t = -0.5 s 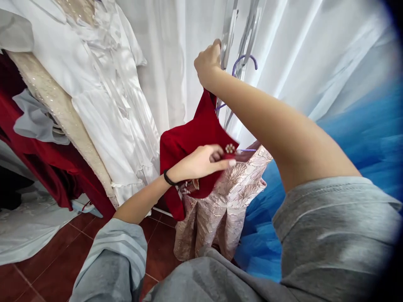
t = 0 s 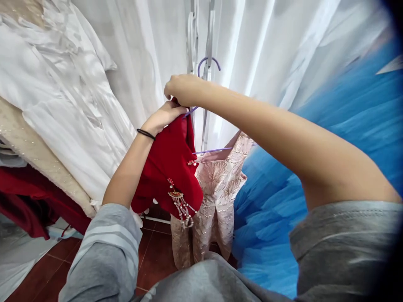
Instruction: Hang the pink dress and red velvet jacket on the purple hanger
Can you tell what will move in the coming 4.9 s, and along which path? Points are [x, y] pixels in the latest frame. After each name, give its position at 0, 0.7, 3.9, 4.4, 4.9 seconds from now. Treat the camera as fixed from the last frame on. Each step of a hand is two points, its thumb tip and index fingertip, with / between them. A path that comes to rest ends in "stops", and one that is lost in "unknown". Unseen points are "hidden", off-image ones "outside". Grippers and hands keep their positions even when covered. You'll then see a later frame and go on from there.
red velvet jacket: [169, 168] [170, 166] [199, 156] [206, 155] [195, 158]
left hand: [188, 109]/[189, 109] [192, 117]/[189, 128] unknown

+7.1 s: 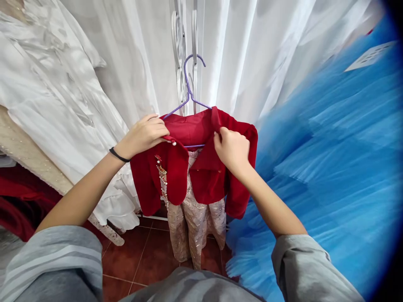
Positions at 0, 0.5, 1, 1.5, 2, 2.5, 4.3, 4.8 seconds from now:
red velvet jacket: [195, 159] [191, 150] [201, 154] [195, 157] [195, 158] [197, 158] hidden hidden
pink brocade dress: [195, 214] [195, 214] [195, 214] [195, 214] [195, 214] [195, 214] [194, 191] [196, 189]
left hand: [170, 137]/[171, 141] [185, 127]/[183, 123] [191, 134]/[195, 126] [182, 161]/[181, 154] [177, 159]/[176, 160] [167, 162]/[164, 156] [153, 192]/[167, 192] [179, 206]/[174, 201]
right hand: [218, 137]/[221, 141] [232, 135]/[231, 135] [171, 171]/[169, 164] [235, 197]/[231, 196] [223, 203]/[224, 206] [207, 212]/[210, 217] unknown

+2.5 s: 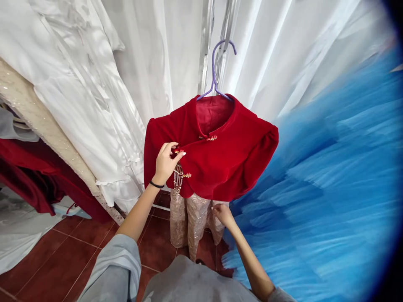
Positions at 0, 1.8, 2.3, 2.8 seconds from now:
red velvet jacket: [208, 151] hidden hidden [202, 269]
pink brocade dress: [196, 218] [203, 185] [204, 182] [200, 185]
left hand: [180, 152]/[177, 146] [163, 181]/[174, 182] [185, 197]/[181, 192] [149, 150]/[143, 136]

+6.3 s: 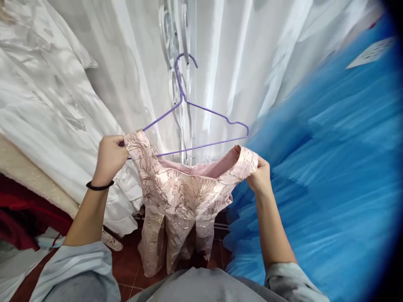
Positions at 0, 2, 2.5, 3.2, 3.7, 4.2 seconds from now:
red velvet jacket: hidden [192, 260] [192, 253] [193, 240] [189, 283] [200, 256]
pink brocade dress: [189, 201] [189, 191] stops

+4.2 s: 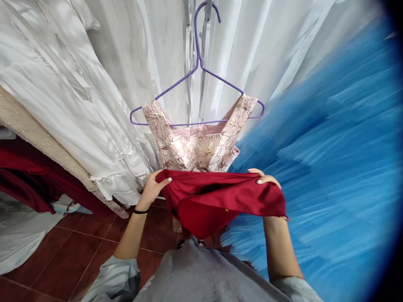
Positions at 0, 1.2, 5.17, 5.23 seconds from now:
red velvet jacket: [214, 200] [140, 183] [175, 137] [185, 124]
left hand: [172, 179]/[167, 180] [107, 182]/[101, 181] [179, 107]/[175, 101] [177, 108]/[174, 103]
right hand: [263, 188]/[254, 185] [122, 145]/[113, 146] [257, 100]/[253, 98] [274, 83]/[266, 79]

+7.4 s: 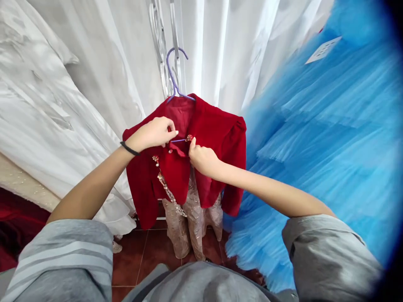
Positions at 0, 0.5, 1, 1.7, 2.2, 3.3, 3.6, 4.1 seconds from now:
red velvet jacket: [189, 155] [186, 146] [186, 152] [191, 153] [187, 148] [183, 151] [182, 150] [181, 153]
left hand: [171, 126]/[171, 129] [157, 105]/[155, 115] [154, 112]/[149, 119] [178, 120]/[177, 125] [169, 150]/[170, 148] [174, 140]/[177, 139] [179, 135]/[176, 138] [174, 143]/[175, 144]
right hand: [195, 145]/[194, 137] [203, 94]/[200, 98] unknown

